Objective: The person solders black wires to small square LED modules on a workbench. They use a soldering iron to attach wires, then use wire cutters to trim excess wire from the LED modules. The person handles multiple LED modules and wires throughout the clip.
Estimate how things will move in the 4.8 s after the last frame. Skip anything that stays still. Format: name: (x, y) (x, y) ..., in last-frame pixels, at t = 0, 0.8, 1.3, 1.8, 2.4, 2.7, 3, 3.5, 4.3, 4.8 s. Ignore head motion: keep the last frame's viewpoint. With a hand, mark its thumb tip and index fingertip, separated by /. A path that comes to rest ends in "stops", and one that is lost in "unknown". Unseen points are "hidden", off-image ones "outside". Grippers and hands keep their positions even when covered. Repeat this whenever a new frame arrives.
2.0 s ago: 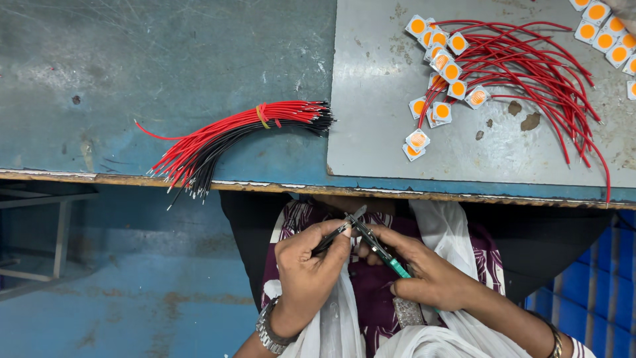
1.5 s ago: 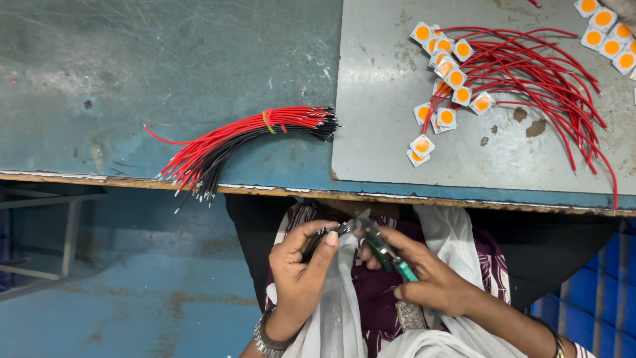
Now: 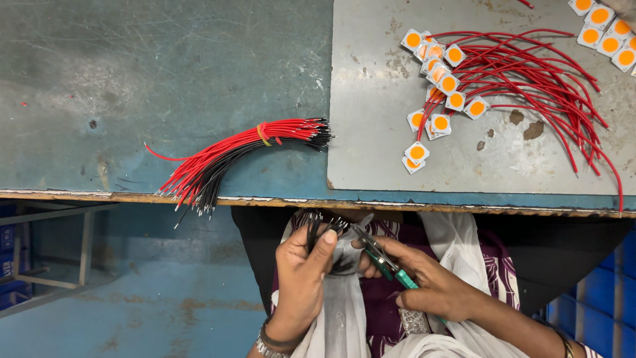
green-handled wire cutters: (381, 259) (385, 251) (384, 253) (418, 254) (411, 258) (409, 258) (399, 252) (392, 265) (391, 260) (386, 260)
bunch of black wires: (322, 228) (326, 233) (327, 234) (329, 237) (330, 237) (329, 237) (327, 241) stops
left hand: (329, 234)/(337, 236) (344, 237)/(347, 240) (346, 238)/(352, 237) (346, 240)/(348, 246) (348, 240)/(350, 242) (348, 239)/(348, 244) (346, 240)/(339, 256) (354, 243)/(353, 255) (353, 241)/(357, 248) (349, 244)/(348, 257)
right hand: (403, 304)/(362, 245) (408, 297)/(367, 239) (408, 300)/(365, 244) (420, 308)/(387, 229) (420, 313)/(379, 239) (419, 313)/(375, 241) (415, 302)/(375, 231) (412, 307)/(371, 241) (412, 304)/(370, 244) (409, 304)/(364, 249)

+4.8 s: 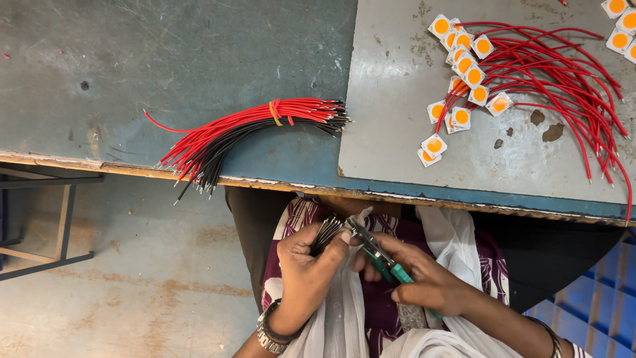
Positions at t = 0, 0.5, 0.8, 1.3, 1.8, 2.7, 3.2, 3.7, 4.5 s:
green-handled wire cutters: (380, 255) (385, 246) (384, 244) (385, 244) (391, 238) (397, 239) (569, 162) (298, 3) outside
bunch of black wires: (327, 234) (329, 221) (330, 220) (332, 221) (339, 219) (349, 220) (348, 220) (326, 228) (448, 227)
left hand: (344, 236)/(342, 249) (341, 226)/(341, 233) (342, 227)/(342, 228) (344, 226)/(344, 228) (341, 226)/(345, 216) (349, 226)/(350, 218) (334, 229)/(352, 224) (322, 238)/(332, 241) (442, 242)/(430, 250)
right hand: (400, 299)/(358, 241) (405, 291)/(360, 232) (405, 288)/(361, 232) (405, 288)/(362, 233) (411, 283)/(369, 228) (419, 286)/(372, 227) (537, 254)/(472, 127) (280, 69)/outside (451, 232)/(433, 219)

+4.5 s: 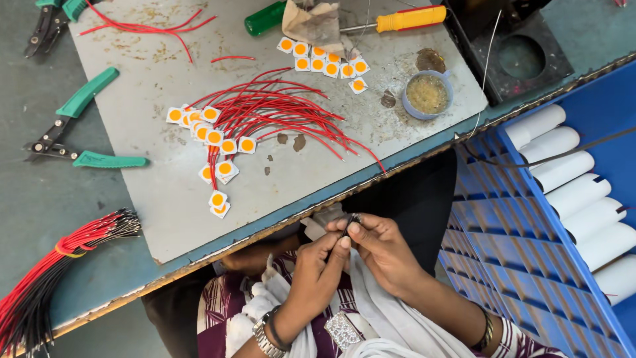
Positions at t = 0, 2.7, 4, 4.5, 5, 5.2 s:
bunch of black wires: (349, 224) (122, 262) (140, 253) (174, 248) (190, 249) (193, 256)
left hand: (347, 240)/(347, 252) (165, 227)/(163, 224) (185, 222)/(178, 223) (222, 221)/(213, 219) (255, 235)/(245, 231) (258, 242)/(247, 234)
right hand: (353, 227)/(338, 224) (346, 346)/(338, 347) (612, 66)/(607, 72) unknown

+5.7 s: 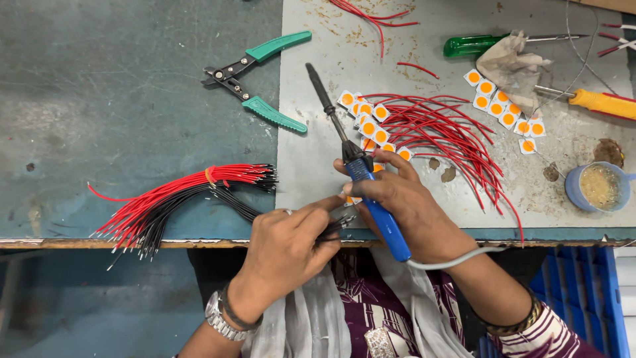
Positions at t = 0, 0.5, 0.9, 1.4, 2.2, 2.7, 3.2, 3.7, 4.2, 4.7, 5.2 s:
bunch of black wires: (268, 221) (265, 209) (264, 211) (268, 208) (272, 208) (273, 208) (274, 208) (275, 209) (267, 206) (258, 207) (272, 210)
blue soldering iron: (366, 183) (398, 188) (510, 224) (466, 213) (480, 220) (470, 217) (479, 216) (467, 183) (406, 174) (395, 178) (389, 178)
square white and orange LED module: (351, 199) (353, 197) (353, 197) (353, 196) (353, 194) (354, 194) (354, 195) (353, 196) (327, 166) (336, 163) (337, 166)
left hand: (333, 239)/(322, 225) (334, 218)/(342, 192) (328, 218)/(340, 188) (335, 215)/(339, 196) (340, 220)/(333, 206) (341, 221)/(335, 208) (341, 219)/(337, 205) (341, 224)/(335, 208) (319, 195)/(311, 185) (311, 192)/(305, 183) (332, 227)/(326, 216)
right hand: (359, 211)/(349, 192) (379, 210)/(379, 189) (538, 235)/(538, 210) (459, 201)/(457, 194) (452, 207)/(459, 200) (434, 209)/(442, 204) (451, 204)/(457, 199) (445, 201)/(441, 176) (381, 200)/(390, 174) (380, 205)/(379, 179) (368, 205)/(377, 181)

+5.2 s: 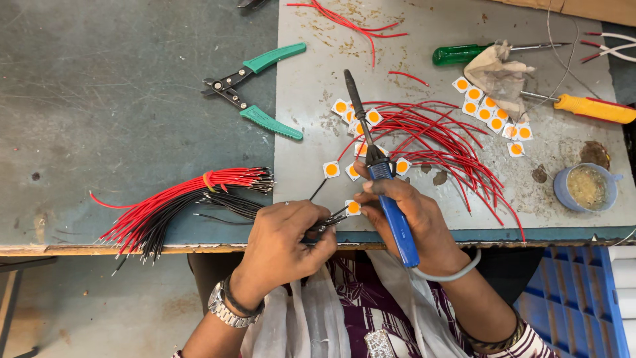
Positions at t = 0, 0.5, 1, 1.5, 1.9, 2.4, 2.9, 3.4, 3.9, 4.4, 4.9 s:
bunch of black wires: (270, 215) (268, 214) (269, 212) (270, 209) (276, 209) (277, 214) (276, 217) (282, 225) (285, 229) (280, 231) (276, 224)
blue soldering iron: (385, 182) (380, 184) (377, 182) (426, 189) (530, 242) (478, 224) (486, 227) (484, 215) (469, 218) (522, 214) (509, 219)
left hand: (330, 231)/(323, 220) (322, 232)/(317, 216) (329, 236)/(321, 222) (333, 231)/(334, 208) (340, 237)/(341, 203) (342, 241)/(342, 203) (340, 245)/(335, 216) (350, 262)/(340, 230) (355, 262)/(346, 233) (347, 257)/(344, 235) (326, 257)/(329, 238)
right hand: (365, 209)/(373, 185) (359, 214)/(366, 187) (357, 213)/(364, 185) (408, 202)/(414, 171) (564, 241)/(547, 234) (479, 214)/(472, 211) (496, 217)/(485, 210) (488, 206)/(482, 203) (459, 211)/(459, 203) (532, 206)/(512, 200) (524, 214)/(512, 209)

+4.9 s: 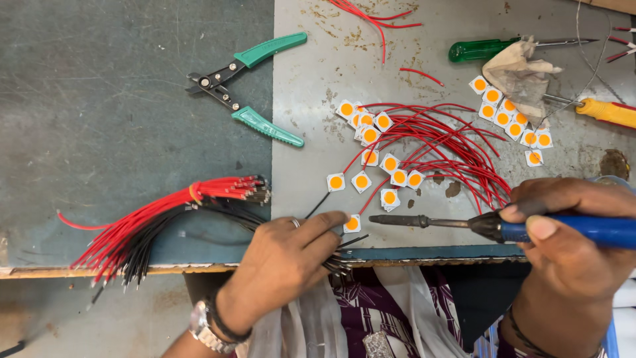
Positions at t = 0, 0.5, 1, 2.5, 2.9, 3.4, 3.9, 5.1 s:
bunch of black wires: (272, 230) (270, 214) (274, 210) (277, 205) (278, 209) (255, 201) (250, 201) (266, 214)
blue soldering iron: (519, 230) (484, 242) (471, 243) (504, 242) (554, 199) (388, 166) (384, 187) (382, 210)
square white and orange LED module: (336, 182) (336, 182) (336, 182) (336, 182) (336, 182) (320, 163) (330, 175) (325, 182)
left hand: (325, 263)/(329, 244) (333, 242)/(337, 224) (340, 242)/(342, 218) (345, 241)/(341, 217) (343, 243)/(337, 226) (318, 194)/(307, 177) (311, 199)/(307, 184) (326, 255)/(323, 238)
right hand: (537, 227)/(521, 219) (484, 236)/(482, 226) (467, 239)/(465, 224) (502, 239)/(500, 227) (577, 218)/(566, 195) (381, 186)/(375, 168) (366, 208)/(370, 196) (354, 229)/(366, 214)

